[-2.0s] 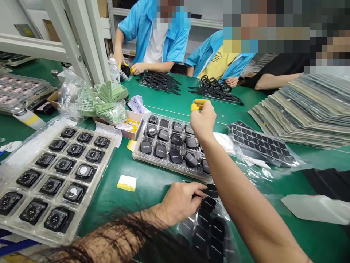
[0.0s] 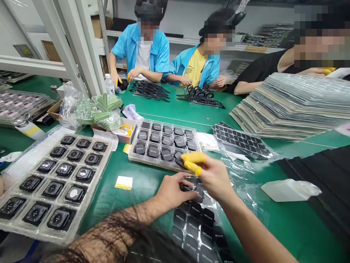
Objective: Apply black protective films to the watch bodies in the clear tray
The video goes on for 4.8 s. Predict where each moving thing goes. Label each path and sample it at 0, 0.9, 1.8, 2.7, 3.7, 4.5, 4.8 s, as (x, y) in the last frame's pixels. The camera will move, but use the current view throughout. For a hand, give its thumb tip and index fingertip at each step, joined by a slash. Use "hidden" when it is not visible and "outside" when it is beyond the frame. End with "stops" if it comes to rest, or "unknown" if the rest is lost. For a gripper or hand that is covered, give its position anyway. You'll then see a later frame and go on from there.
black watch body: hidden (184, 183) (182, 185) (187, 185) (185, 180) (182, 175) (191, 186)
white wiping cloth: (228, 183) (228, 183) (197, 189) (203, 188) (222, 176) stops
single black protective film: hidden hidden hidden hidden hidden (251, 197) (201, 190)
left hand: (199, 196)/(193, 180) (196, 192)/(191, 175) (197, 195)/(193, 179) (198, 197)/(194, 179) (196, 188)/(189, 172) (195, 186)/(186, 169) (193, 197)/(193, 180)

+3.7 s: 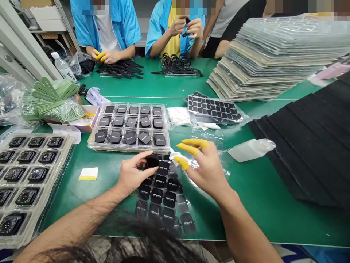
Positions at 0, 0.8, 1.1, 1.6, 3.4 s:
black watch body: (152, 161) (150, 157) (158, 165) (158, 168) (160, 169)
single black protective film: hidden (198, 167) (162, 168) (159, 169) (160, 170)
left hand: (157, 168)/(152, 153) (156, 166)/(150, 151) (157, 176)/(159, 160) (159, 178)/(160, 161) (161, 180)/(162, 165)
right hand: (178, 158)/(177, 149) (185, 161)/(189, 164) (161, 165)/(164, 163) (158, 166)/(162, 162) (153, 163)/(160, 168)

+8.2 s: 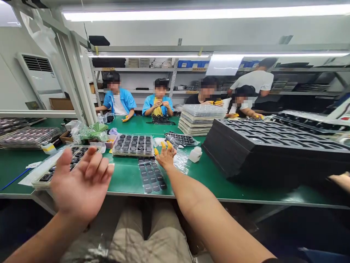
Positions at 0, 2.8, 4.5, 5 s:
sheet of black protective films: (151, 175) (151, 175) (153, 179) (150, 156)
left hand: (80, 141)/(97, 151) (147, 139)/(142, 146) (146, 163)/(141, 158) (151, 142)/(144, 142)
right hand: (159, 152)/(162, 146) (174, 145)/(177, 144) (176, 138)/(176, 141) (159, 148)/(152, 142)

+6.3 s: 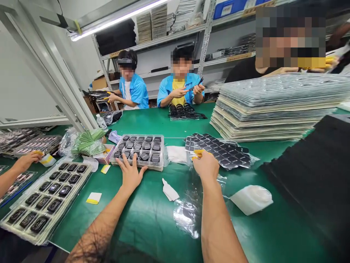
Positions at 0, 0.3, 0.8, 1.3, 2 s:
clear tray of watch bodies: (139, 150) (143, 135) (141, 128) stops
white wiping cloth: (170, 191) (164, 187) (171, 159) (155, 179) (135, 165)
left hand: (144, 166)/(135, 154) (148, 146)/(139, 138) (148, 149)/(149, 147) (149, 174)/(151, 169) (155, 178)/(159, 172)
right hand: (198, 159)/(196, 155) (171, 191)/(163, 183) (174, 162)/(169, 159) (178, 193)/(175, 182) (194, 205)/(212, 202)

